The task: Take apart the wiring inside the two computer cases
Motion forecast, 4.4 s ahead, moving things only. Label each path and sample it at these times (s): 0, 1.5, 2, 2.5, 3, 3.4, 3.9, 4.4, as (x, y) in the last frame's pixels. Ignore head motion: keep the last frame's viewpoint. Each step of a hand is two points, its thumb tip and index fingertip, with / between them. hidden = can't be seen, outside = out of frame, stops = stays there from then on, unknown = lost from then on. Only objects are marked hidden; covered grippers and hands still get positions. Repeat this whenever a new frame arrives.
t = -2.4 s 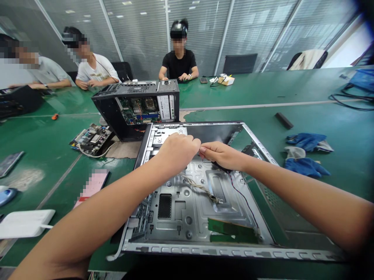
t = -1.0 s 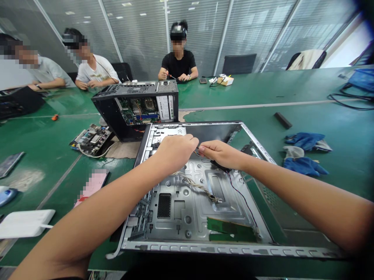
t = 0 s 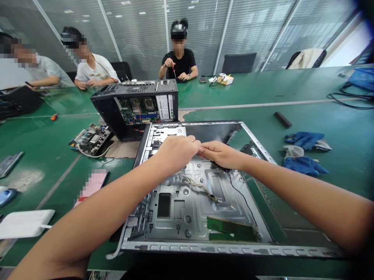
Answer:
right hand: (196, 150)/(204, 159) (195, 148)/(195, 156) (196, 147)/(201, 156) stops

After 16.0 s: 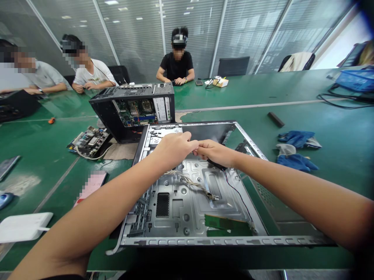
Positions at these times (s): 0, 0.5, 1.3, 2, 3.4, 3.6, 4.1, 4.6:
thin twisted wire with black connector: (195, 152) (196, 152) (195, 151) (195, 150) (193, 150) (196, 153) (201, 153) (204, 160)
left hand: (187, 146)/(188, 148) (188, 146)/(187, 149) (190, 149)/(188, 151) (187, 146)/(187, 148) (189, 151)/(182, 155) (190, 154)/(184, 158) (199, 160)/(192, 163) (207, 166)/(194, 169)
right hand: (191, 149)/(196, 156) (191, 148)/(197, 156) (190, 149)/(196, 156) (191, 147)/(197, 155) (194, 146)/(202, 146) (195, 140)/(200, 155) (195, 146)/(199, 160) (194, 153)/(200, 162)

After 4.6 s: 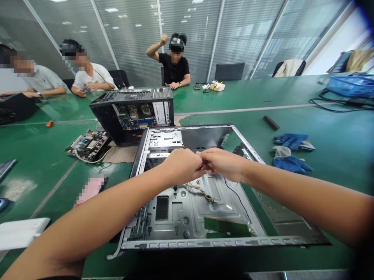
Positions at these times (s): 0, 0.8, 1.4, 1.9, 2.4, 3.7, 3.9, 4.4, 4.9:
thin twisted wire with black connector: (203, 163) (202, 154) (202, 154) (205, 157) (200, 155) stops
left hand: (206, 169)/(194, 171) (194, 148)/(198, 143) (193, 150)/(192, 155) (195, 151)/(194, 151) (192, 152)/(191, 156) stops
right hand: (193, 156)/(199, 164) (198, 145)/(203, 154) (197, 153)/(206, 163) (200, 153)/(201, 168) (198, 159)/(205, 169) (199, 159)/(202, 168) (200, 159)/(204, 167) (196, 156)/(200, 166) (195, 155)/(203, 166)

